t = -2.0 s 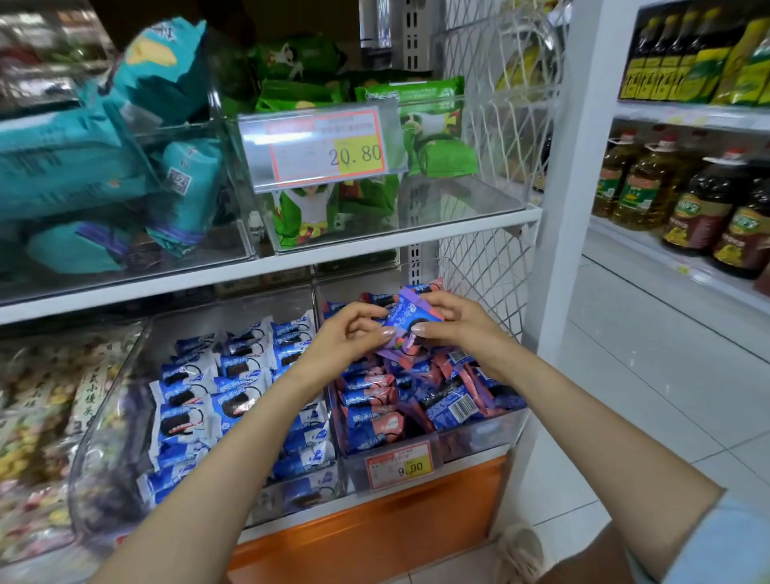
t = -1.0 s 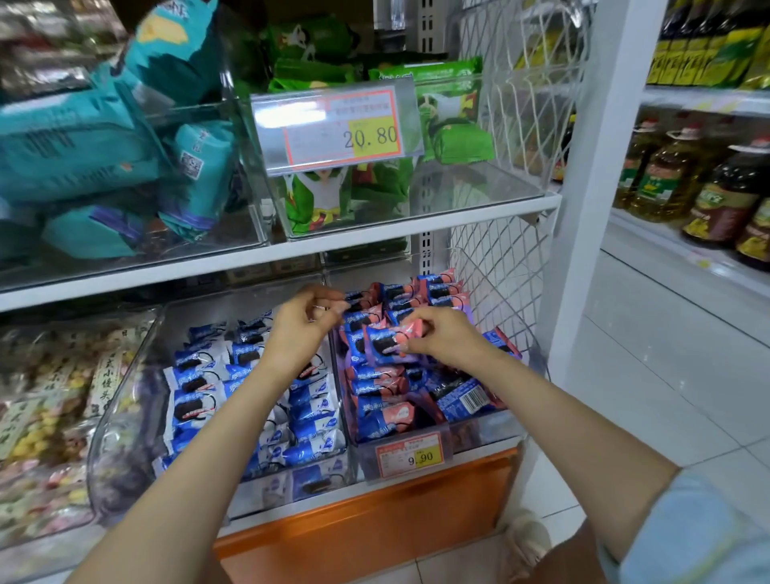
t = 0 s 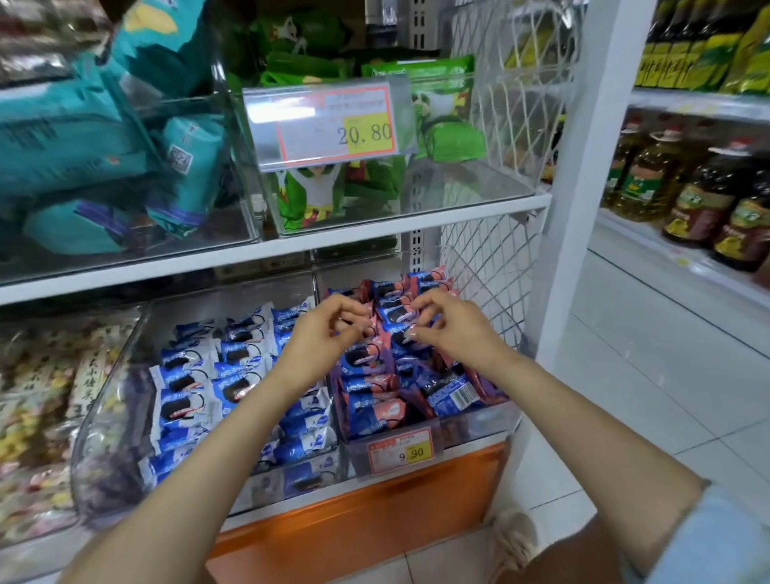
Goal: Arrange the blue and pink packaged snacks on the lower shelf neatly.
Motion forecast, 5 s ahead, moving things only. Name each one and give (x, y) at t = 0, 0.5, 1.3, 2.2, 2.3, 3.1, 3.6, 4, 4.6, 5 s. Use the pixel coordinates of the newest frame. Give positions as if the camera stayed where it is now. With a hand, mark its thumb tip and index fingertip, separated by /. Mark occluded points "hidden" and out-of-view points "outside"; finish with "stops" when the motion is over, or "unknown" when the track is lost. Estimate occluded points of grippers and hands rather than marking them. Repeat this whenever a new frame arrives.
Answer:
blue and pink cookie packet: (478, 342) (478, 342) (453, 324) (415, 336) (408, 337) (380, 365) (380, 371) (378, 400) (378, 403) (374, 383)
blue and pink cookie packet: (452, 395) (452, 395) (452, 395) (452, 395) (452, 395) (452, 395) (456, 394) (463, 386) (453, 378) (450, 373)
left hand: (364, 323)/(368, 317) (467, 342)/(457, 324) (444, 337)/(443, 311) (403, 344)/(396, 314) (393, 326)/(385, 295) (384, 369)/(382, 341) (400, 369)/(385, 346) (391, 404)/(380, 385) (385, 415)/(371, 380) (386, 403)/(376, 356)
right hand: (404, 332)/(411, 308) (500, 358)/(501, 337) (499, 353)/(487, 342) (419, 327)/(414, 308) (419, 333)/(415, 306) (451, 330)/(440, 327) (438, 386)/(431, 371) (443, 368)/(433, 349) (433, 384)/(421, 365) (433, 385)/(420, 364)

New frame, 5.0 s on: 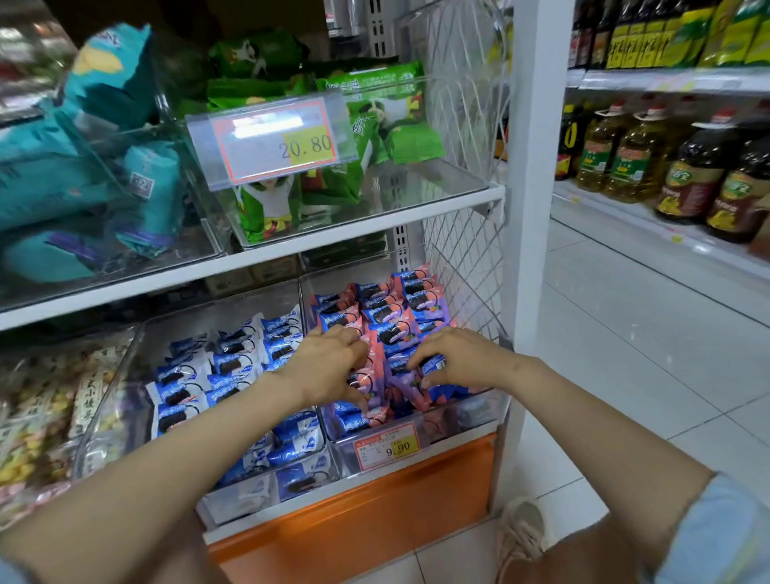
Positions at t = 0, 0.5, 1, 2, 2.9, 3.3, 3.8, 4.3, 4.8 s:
blue and pink cookie packet: (432, 367) (443, 370) (429, 341) (425, 286) hidden hidden hidden hidden hidden
blue and pink cookie packet: hidden hidden hidden (448, 343) (448, 343) (454, 339) (448, 322) (442, 305) (444, 303)
left hand: (372, 402)/(361, 357) (410, 366)/(407, 346) (428, 366)/(427, 332) (428, 293)/(414, 280) (439, 331)/(447, 311) (441, 352)/(460, 330) (440, 339)/(437, 306) (442, 333)/(437, 274) (445, 320)/(430, 293)
right hand: (417, 381)/(405, 362) (455, 386)/(425, 340) (432, 331)/(440, 328) (456, 373)/(449, 364) (470, 360)/(462, 355) (485, 365)/(477, 358) stops

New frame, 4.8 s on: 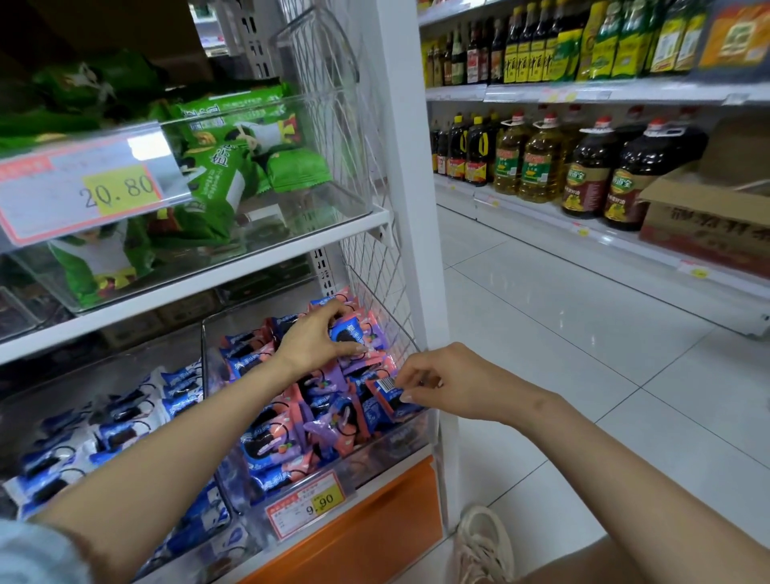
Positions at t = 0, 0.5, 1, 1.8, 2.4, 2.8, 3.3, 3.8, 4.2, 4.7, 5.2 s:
blue and pink cookie packet: (354, 334) (361, 339) (370, 350) (365, 356) (365, 356) (365, 356) (368, 346) (363, 346) (363, 345) (357, 335) (357, 335)
blue and pink cookie packet: hidden hidden hidden hidden hidden hidden hidden (387, 393) (393, 391) (398, 393) (370, 360)
left hand: (365, 347)/(347, 320) (371, 337)/(346, 325) (381, 349)/(355, 344) (338, 361)/(313, 329) (327, 372)/(308, 353) (329, 377)/(309, 348) (373, 349)/(348, 340) (369, 356)/(360, 321) (370, 351)/(360, 323) (388, 407)/(405, 375) (377, 375)/(367, 349)
right hand: (401, 391)/(393, 383) (400, 390)/(392, 382) (399, 390)/(390, 383) (386, 392)/(379, 384) (388, 391)/(381, 383) (387, 390)/(379, 384) (394, 391)/(385, 385) (388, 394)/(381, 388) (402, 388)/(395, 385) (416, 384)/(408, 380) (420, 381)/(409, 379)

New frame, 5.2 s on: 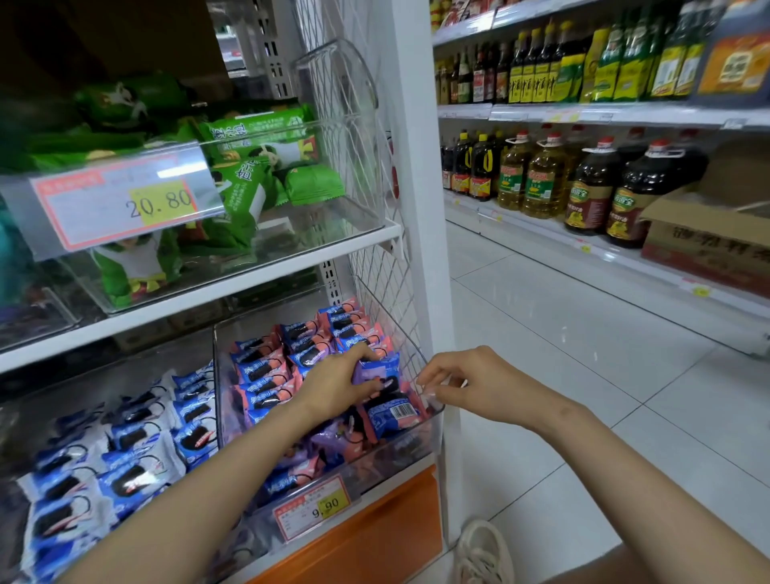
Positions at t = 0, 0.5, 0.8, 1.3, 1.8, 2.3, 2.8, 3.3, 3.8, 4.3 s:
blue and pink cookie packet: (377, 368) (364, 347) (339, 350) (328, 366) (378, 369) (382, 368) (376, 372) (376, 372) (376, 372) hidden
blue and pink cookie packet: (340, 438) (340, 438) (340, 438) (340, 438) (340, 438) (340, 438) (340, 438) (336, 433) (343, 422) (348, 387)
left hand: (383, 383)/(373, 357) (363, 362)/(358, 345) (348, 369)/(335, 343) (338, 370)/(326, 358) (381, 373)/(369, 355) (387, 368)/(370, 363) (323, 386)/(323, 379) (300, 406)/(304, 387) (301, 407)/(297, 386) (325, 404)/(315, 356)
right hand: (426, 388)/(415, 386) (409, 386)/(400, 381) (357, 375)/(364, 342) (393, 390)/(381, 377) (391, 424)/(376, 414) (389, 422)/(376, 415) (397, 410)/(383, 406) (326, 439)/(324, 409) (336, 437)/(330, 416) (352, 378)/(350, 363)

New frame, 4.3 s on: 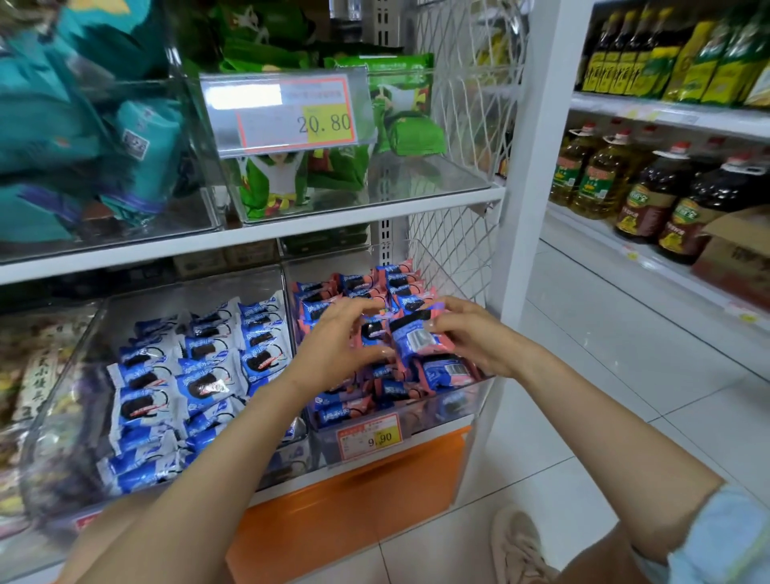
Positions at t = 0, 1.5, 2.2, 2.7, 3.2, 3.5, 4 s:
blue and pink cookie packet: (420, 336) (405, 332) (388, 342) (386, 340) (383, 336) (381, 339) hidden
left hand: (391, 349)/(385, 304) (393, 343)/(397, 322) (363, 363)/(356, 331) (359, 362)/(354, 330) (360, 362)/(355, 330) (360, 362)/(357, 330) (407, 364)/(419, 335)
right hand: (420, 330)/(417, 316) (411, 333)/(409, 290) (392, 339)/(389, 326) (390, 350)/(385, 321) (384, 343)/(381, 316) (382, 341)/(379, 322) (428, 334)/(417, 308)

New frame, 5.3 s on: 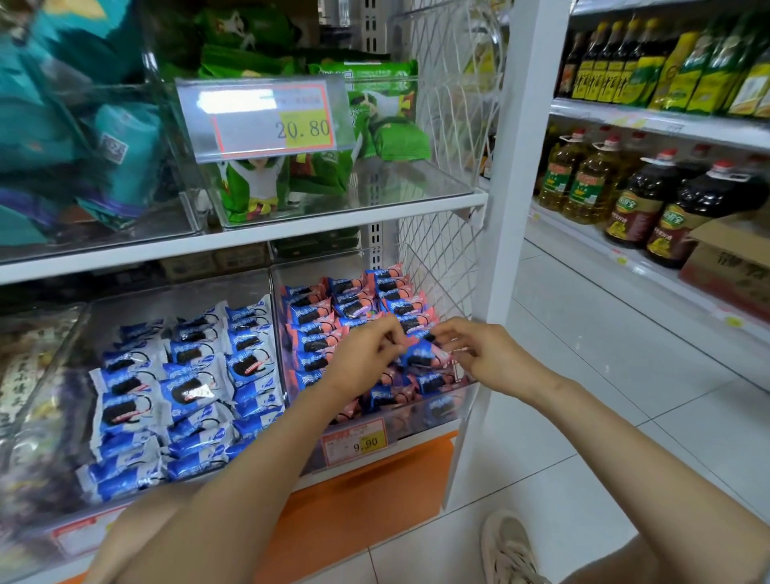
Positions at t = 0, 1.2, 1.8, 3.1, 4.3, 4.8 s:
blue and pink cookie packet: (422, 355) (377, 358) (373, 359) (379, 357) stops
left hand: (401, 346)/(398, 348) (342, 341)/(336, 333) (350, 360)/(351, 342) (344, 385)/(352, 338) (344, 350)/(331, 316) (351, 340)/(335, 303)
right hand: (463, 356)/(431, 335) (404, 344)/(397, 340) (387, 367)/(370, 358) (469, 360)/(447, 355) (397, 369)/(376, 342) (407, 369)/(384, 342)

